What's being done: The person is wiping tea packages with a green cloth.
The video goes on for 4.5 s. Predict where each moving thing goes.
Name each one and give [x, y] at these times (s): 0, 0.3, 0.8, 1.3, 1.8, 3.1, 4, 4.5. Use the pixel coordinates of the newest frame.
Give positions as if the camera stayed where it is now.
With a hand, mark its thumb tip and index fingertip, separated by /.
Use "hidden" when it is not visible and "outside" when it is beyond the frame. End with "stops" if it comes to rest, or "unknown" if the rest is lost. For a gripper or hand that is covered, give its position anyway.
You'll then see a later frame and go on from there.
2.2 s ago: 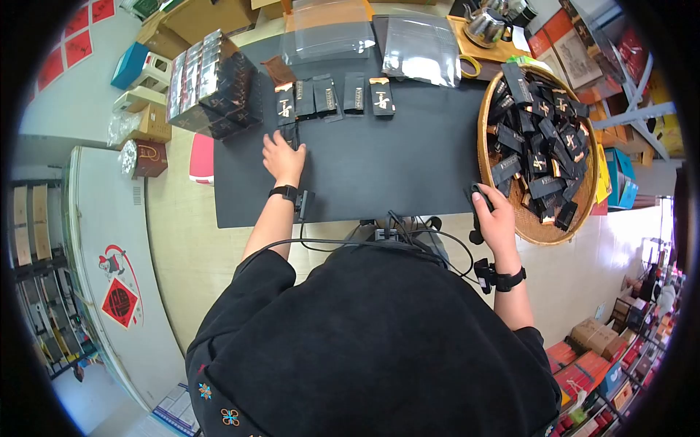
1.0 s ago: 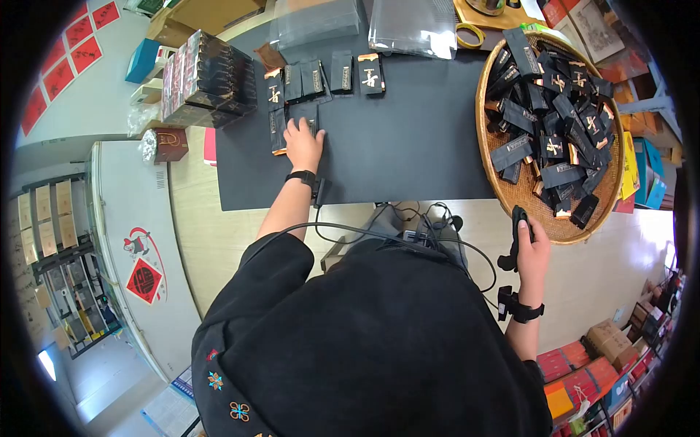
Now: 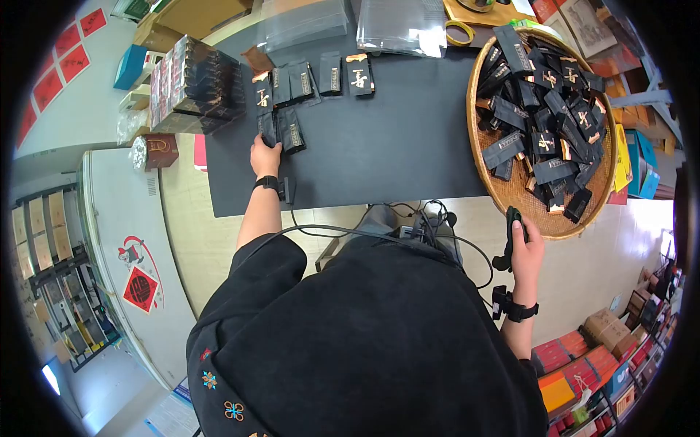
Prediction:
dark green cloth: [512, 225] [524, 235] [571, 267] [608, 236] [518, 158] [359, 113] [348, 188] [339, 179]
black and gold tea packet: [502, 150] [502, 150] [522, 163] [549, 182] [475, 203] [359, 178] [367, 149] [363, 158]
left hand: [279, 143]/[260, 135] [311, 112]/[290, 100] [520, 154]/[517, 132] [562, 159]/[574, 173] [477, 152]/[505, 175] [339, 123]/[367, 133] [334, 122]/[375, 120] [332, 129]/[375, 130]
right hand: [516, 222]/[516, 216] [533, 226]/[529, 222] [580, 263]/[576, 255] [603, 241]/[613, 227] [510, 182]/[526, 155] [379, 135]/[364, 101] [352, 201]/[344, 181] [353, 199]/[335, 182]

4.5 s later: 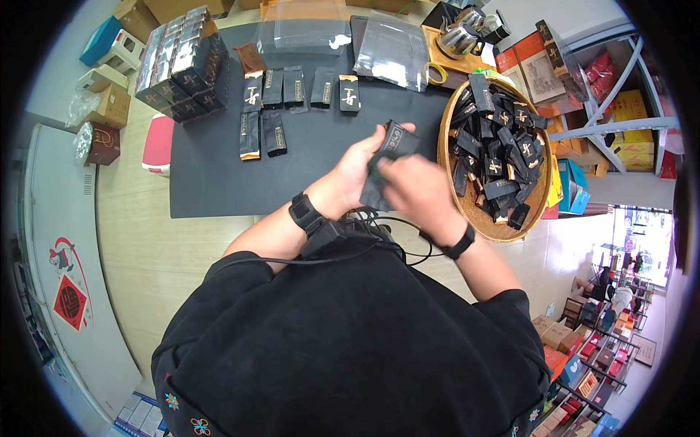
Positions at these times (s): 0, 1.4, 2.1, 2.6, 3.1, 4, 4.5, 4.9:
dark green cloth: [382, 166] [435, 137] [477, 212] [529, 263] [533, 285] [538, 220] [466, 204] [433, 139]
black and gold tea packet: [390, 155] [320, 133] [276, 132] stops
black and gold tea packet: hidden hidden hidden [510, 174] [516, 189] [528, 230] [479, 187] [418, 182]
left hand: [379, 125]/[413, 133] [327, 126]/[317, 103] [369, 128]/[360, 123] [495, 169]/[496, 157] [517, 183]/[521, 163] [526, 195]/[536, 216] [464, 157]/[487, 182] [405, 139]/[436, 162]
right hand: [387, 186]/[383, 168] [432, 141]/[436, 133] [488, 197]/[479, 198] [536, 260]/[534, 253] [536, 284]/[537, 277] [536, 226]/[548, 214] [473, 214]/[478, 192] [442, 156]/[441, 132]

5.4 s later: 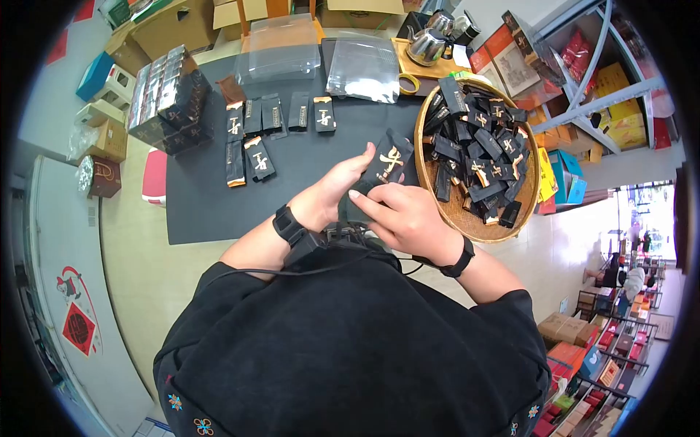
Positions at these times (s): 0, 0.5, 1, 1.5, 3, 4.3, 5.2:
dark green cloth: [359, 201] [426, 140] [418, 128] [360, 165] [383, 140] [412, 184] [512, 241]
black and gold tea packet: [386, 167] [390, 173] [387, 159] [376, 145] [358, 171] [277, 144] [279, 155]
left hand: [368, 141]/[396, 167] [394, 152]/[395, 150] [386, 179]/[382, 136] [350, 136]/[374, 146] [348, 155]/[369, 161] [296, 161]/[283, 144] [483, 177]/[479, 164]
right hand: [374, 219]/[355, 199] [412, 146]/[414, 137] [401, 133]/[400, 125] [366, 176]/[366, 144] [391, 145]/[391, 132] [415, 180]/[415, 173] [522, 231]/[514, 229]

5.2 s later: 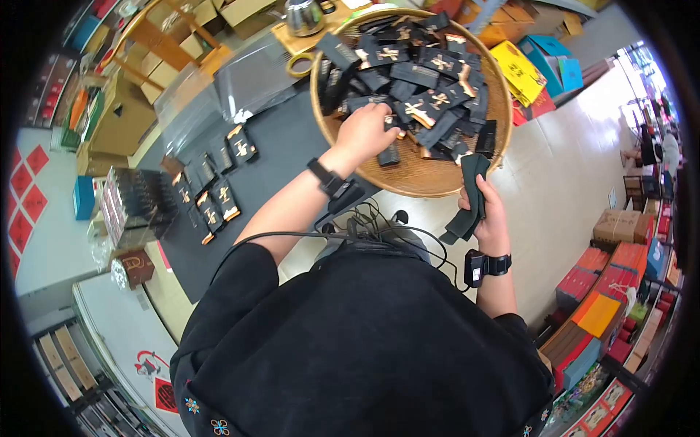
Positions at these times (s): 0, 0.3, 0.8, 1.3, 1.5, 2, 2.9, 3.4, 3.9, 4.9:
dark green cloth: [471, 191] [512, 199] [437, 143] [259, 202] [224, 208] [203, 257] [211, 190] [222, 223] [216, 229] [208, 210]
black and gold tea packet: hidden hidden [421, 176] [283, 227] [247, 238] [222, 216] [222, 226] [222, 213] [222, 216] [226, 237]
left hand: [397, 130]/[387, 115] [440, 121]/[431, 95] [411, 154]/[431, 151] [254, 208]/[275, 206] [220, 222]/[237, 227] [202, 224]/[213, 222] [198, 218]/[214, 217] [198, 215]/[212, 206] [202, 217]/[213, 213] [204, 230]/[216, 230]
right hand: [480, 173]/[470, 173] [518, 185]/[511, 184] [440, 152]/[442, 130] [273, 210]/[257, 195] [239, 212]/[221, 200] [219, 259]/[195, 252] [217, 195]/[207, 184] [226, 230]/[215, 216] [223, 237]/[207, 225] [220, 214]/[200, 203]

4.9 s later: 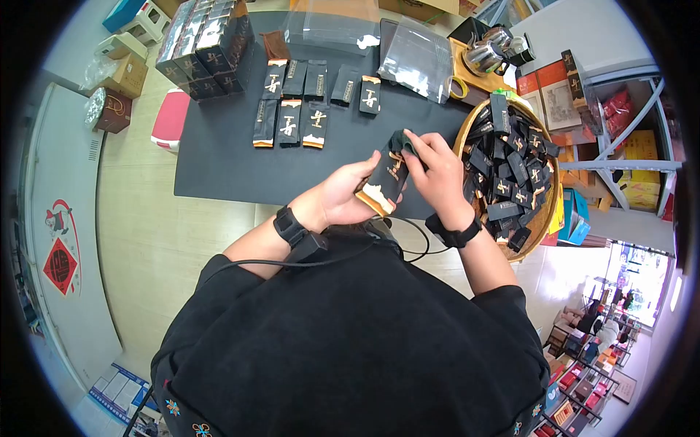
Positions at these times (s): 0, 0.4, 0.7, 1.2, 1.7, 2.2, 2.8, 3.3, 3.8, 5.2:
dark green cloth: [401, 142] [374, 168] [373, 167] [411, 167] [398, 184] [411, 182] [441, 198] [480, 233] [527, 297] [466, 216]
black and gold tea packet: [386, 178] [381, 171] [377, 170] [369, 186] [369, 157] [332, 124] [320, 117] [312, 125] stops
black and gold tea packet: hidden hidden hidden hidden hidden hidden [526, 198] [526, 198] [532, 203] [471, 194]
left hand: [374, 151]/[402, 167] [368, 147]/[395, 158] [362, 147]/[387, 158] [376, 170]/[382, 177] [366, 150]/[348, 130] [344, 133]/[321, 107] [327, 137]/[325, 112] [387, 133]/[381, 106] [526, 209]/[528, 196] [473, 174]/[490, 176]
right hand: [407, 157]/[406, 130] [383, 183]/[375, 155] [384, 181]/[374, 154] [400, 171]/[395, 159] [387, 183]/[390, 178] [413, 179]/[413, 177] [448, 191]/[447, 189] [493, 215]/[483, 212] [538, 289]/[532, 287] [467, 233]/[474, 217]

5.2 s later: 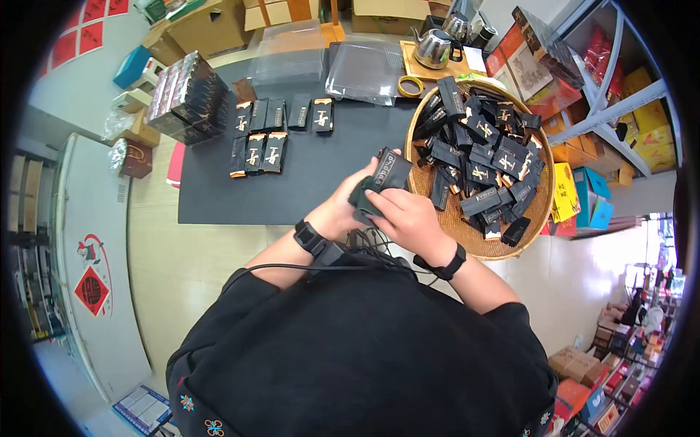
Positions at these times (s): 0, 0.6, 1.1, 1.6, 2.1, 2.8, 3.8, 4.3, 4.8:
dark green cloth: [364, 199] [276, 166] [273, 167] [291, 124] [268, 168] [299, 143] [258, 161] [276, 130] [263, 176]
black and gold tea packet: [386, 178] [299, 169] [298, 166] [302, 170] [292, 151] [282, 145] [281, 158] [287, 177] [291, 158]
left hand: [371, 155]/[400, 153] [285, 146]/[309, 134] [279, 141]/[303, 133] [285, 143]/[313, 136] [270, 134]/[295, 129] [270, 134]/[292, 133] [261, 135]/[287, 133] [271, 143]/[296, 144] [273, 134]/[299, 133]
right hand: [375, 218]/[369, 197] [293, 184]/[277, 160] [289, 182]/[276, 164] [298, 143]/[295, 123] [276, 182]/[268, 161] [294, 146]/[296, 131] [271, 176]/[253, 157] [282, 143]/[278, 126] [270, 186]/[263, 168]

